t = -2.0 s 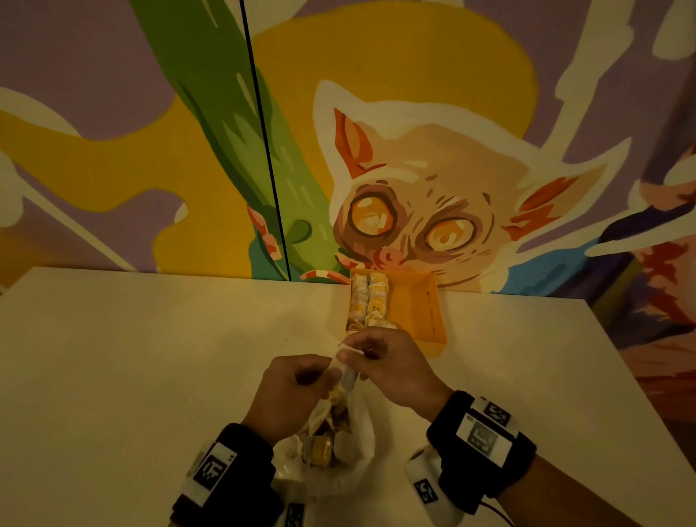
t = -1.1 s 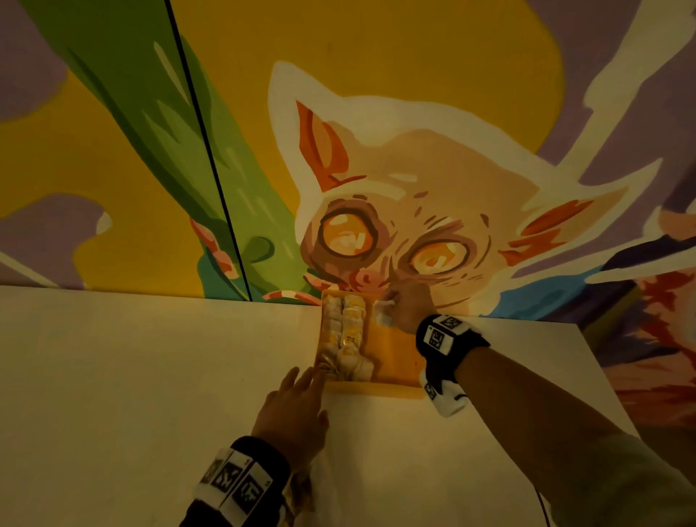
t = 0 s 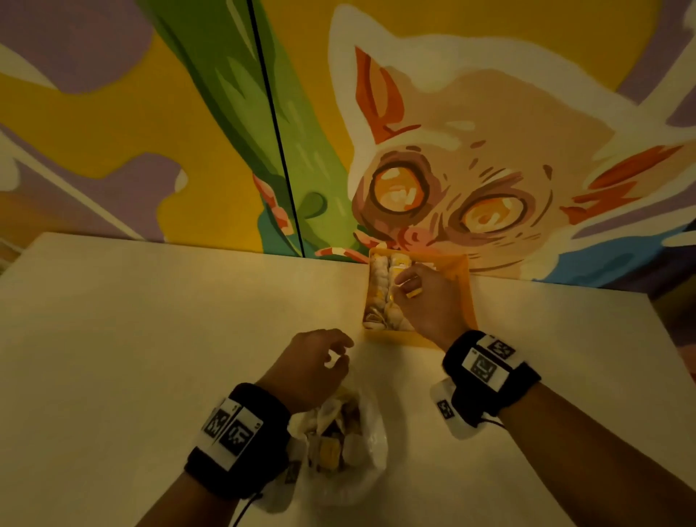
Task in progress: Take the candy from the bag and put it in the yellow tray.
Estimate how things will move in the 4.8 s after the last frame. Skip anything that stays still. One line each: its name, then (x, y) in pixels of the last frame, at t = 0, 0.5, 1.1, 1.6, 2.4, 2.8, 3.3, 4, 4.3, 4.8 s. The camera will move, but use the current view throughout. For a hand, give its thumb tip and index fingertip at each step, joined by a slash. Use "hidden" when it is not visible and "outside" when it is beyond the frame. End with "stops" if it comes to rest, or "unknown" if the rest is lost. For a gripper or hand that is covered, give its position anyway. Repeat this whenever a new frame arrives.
clear plastic bag: (340, 443) (335, 422) (333, 414) (334, 429) stops
white and yellow wrapped candy: hidden hidden hidden (335, 416) (341, 415) (344, 403) (362, 389) (386, 337) (425, 293) (423, 281)
white and yellow wrapped candy: hidden hidden hidden hidden (309, 417) (321, 417) (320, 412) (351, 362) (336, 350) (326, 341)
left hand: (348, 354)/(357, 340) (351, 470)/(356, 412) (343, 450)/(350, 417) (332, 447)/(338, 420) (315, 418)/(318, 396) (312, 415)/(327, 403) (327, 408)/(336, 401) (364, 362)/(367, 366) (345, 347)/(351, 352) (334, 340)/(339, 343)
right hand: (393, 289)/(396, 283) (358, 446)/(350, 440) (355, 462)/(352, 443) (351, 465)/(351, 433) (331, 432)/(336, 424) (332, 419)/(340, 409) (357, 388)/(358, 399) (382, 337)/(384, 337) (429, 288)/(426, 286) (429, 275)/(432, 278)

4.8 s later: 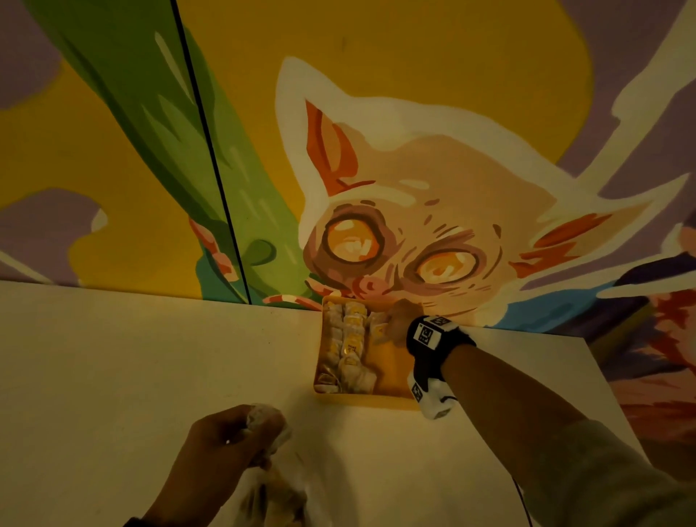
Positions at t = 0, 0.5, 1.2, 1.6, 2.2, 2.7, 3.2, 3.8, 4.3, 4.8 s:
white and yellow wrapped candy: (268, 424) (266, 422) (261, 422) (281, 417) (301, 424) (321, 429) (384, 353) (375, 336) (377, 342) (380, 351)
left hand: (277, 421)/(284, 426) (278, 422)/(283, 425) (273, 424)/(278, 426) (291, 412)/(300, 416) (310, 419)/(316, 420) (315, 441)/(314, 425) (309, 414)/(306, 386) (313, 396)/(308, 371) (325, 418)/(316, 374) (323, 434)/(316, 379)
right hand: (385, 325)/(389, 328) (383, 319)/(401, 303) (371, 329)/(381, 319) (378, 320)/(383, 313) (332, 363)/(332, 361) (328, 414)/(329, 411) (389, 345)/(391, 341) (382, 333)/(383, 328) (365, 335)/(362, 330) (318, 421)/(322, 415)

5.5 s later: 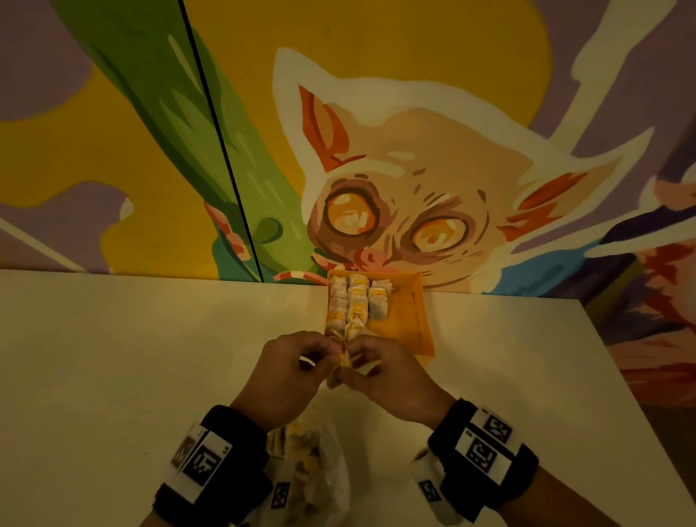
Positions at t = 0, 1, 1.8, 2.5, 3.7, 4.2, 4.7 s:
clear plastic bag: (310, 462) (310, 462) (310, 462) (310, 462) (298, 478) (308, 466) (314, 487)
white and yellow wrapped candy: (340, 364) (338, 370) (345, 356) (378, 313) (378, 323) stops
left hand: (336, 357)/(345, 357) (333, 350)/(349, 351) (343, 348)/(347, 347) (340, 378)/(332, 339) (304, 478)/(307, 446) (317, 505)/(304, 434) (304, 480)/(304, 438)
right hand: (333, 371)/(334, 355) (339, 368)/(333, 353) (347, 349)/(345, 342) (387, 314)/(380, 309) (314, 461)/(338, 435) (383, 457)/(368, 459) outside

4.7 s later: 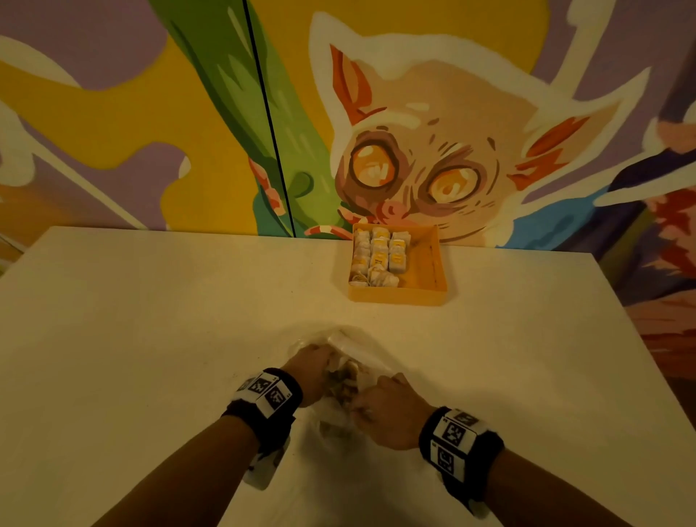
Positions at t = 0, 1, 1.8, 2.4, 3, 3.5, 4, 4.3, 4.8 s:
clear plastic bag: (343, 382) (352, 387) (343, 393) (352, 395) stops
white and yellow wrapped candy: hidden hidden (337, 339) (344, 358) (339, 335) (358, 322) (400, 275) (401, 260) (399, 266)
white and yellow wrapped candy: hidden hidden hidden hidden (336, 359) (324, 348) (332, 308) (334, 276) (336, 274)
white and yellow wrapped candy: hidden hidden hidden hidden (316, 364) (300, 344) (308, 303) (311, 273) (314, 269)
left hand: (334, 382)/(333, 355) (369, 385)/(357, 374) (349, 344)/(354, 342) (346, 375)/(358, 374) (331, 336)/(355, 339) (324, 343)/(334, 335) (337, 306)/(346, 300) (335, 272)/(346, 269) (335, 270)/(344, 264)
right hand: (359, 412)/(360, 421) (370, 415)/(368, 416) (342, 376)/(343, 335) (337, 374)/(333, 337) (339, 337)/(346, 337) (355, 325)/(357, 314) (400, 266)/(401, 265) (407, 250)/(408, 249) (403, 258)/(402, 257)

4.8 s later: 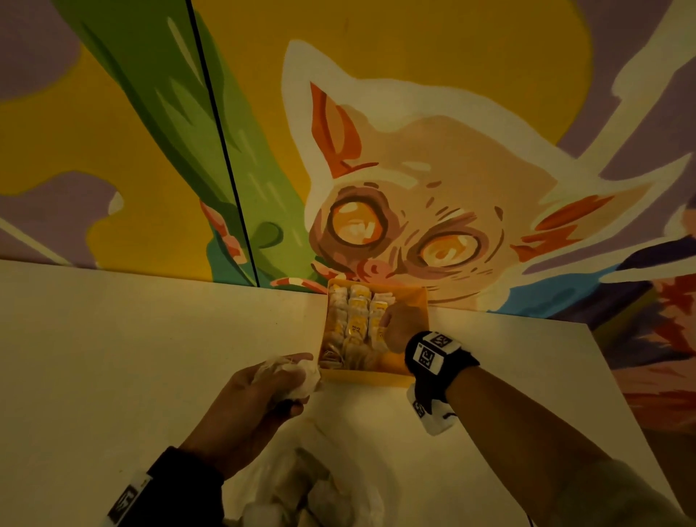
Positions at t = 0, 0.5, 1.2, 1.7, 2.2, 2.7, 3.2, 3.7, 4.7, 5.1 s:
white and yellow wrapped candy: (300, 377) (310, 385) (305, 400) (309, 415) (329, 399) (354, 402) (346, 416) (402, 350) (379, 336) (380, 340)
white and yellow wrapped candy: hidden hidden hidden hidden (315, 423) (305, 401) (312, 412) (294, 402) (287, 389) (289, 391)
white and yellow wrapped candy: (272, 371) (281, 375) (280, 387) (285, 431) (287, 435) (289, 407) (300, 416) (281, 403) (267, 387) (268, 389)
left hand: (299, 373)/(312, 361) (310, 380)/(322, 367) (302, 385)/(319, 380) (292, 382)/(317, 394) (306, 392)/(327, 393) (332, 412)/(337, 385) (336, 430)/(349, 422) (316, 407)/(320, 389) (296, 393)/(302, 376) (297, 394)/(303, 379)
right hand: (385, 328)/(384, 323) (380, 329)/(380, 323) (304, 399)/(314, 384) (314, 405)/(316, 399) (342, 377)/(344, 372) (353, 388)/(350, 371) (340, 409)/(338, 381) (398, 339)/(404, 334) (387, 326)/(385, 317) (379, 329)/(386, 334)

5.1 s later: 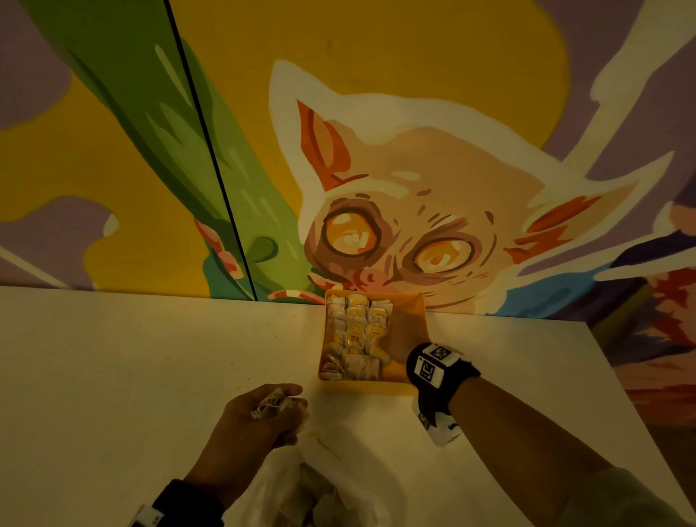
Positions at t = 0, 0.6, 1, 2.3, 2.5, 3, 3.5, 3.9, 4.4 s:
white and yellow wrapped candy: (380, 349) (369, 355) (377, 349) (379, 374) (379, 374) (379, 374) (379, 374) hidden hidden
white and yellow wrapped candy: (289, 405) (287, 409) (291, 410) (316, 430) (323, 436) (337, 422) (331, 433) (368, 384) (384, 362)
white and yellow wrapped candy: (269, 404) (265, 408) (271, 407) (289, 432) (288, 441) (290, 429) (295, 422) (283, 412) (278, 395)
left hand: (298, 408)/(303, 392) (295, 411)/(302, 396) (302, 413)/(307, 396) (310, 417)/(321, 405) (308, 418)/(325, 408) (328, 413)/(343, 408) (326, 420)/(340, 420) (308, 405)/(320, 399) (299, 389)/(314, 385)
right hand: (379, 338)/(385, 342) (364, 362)/(368, 359) (379, 357)/(377, 354) (313, 426)/(313, 418) (325, 423)/(328, 424) (330, 426)/(329, 424) (329, 426)/(322, 401) (370, 379)/(375, 371) (390, 347)/(393, 335)

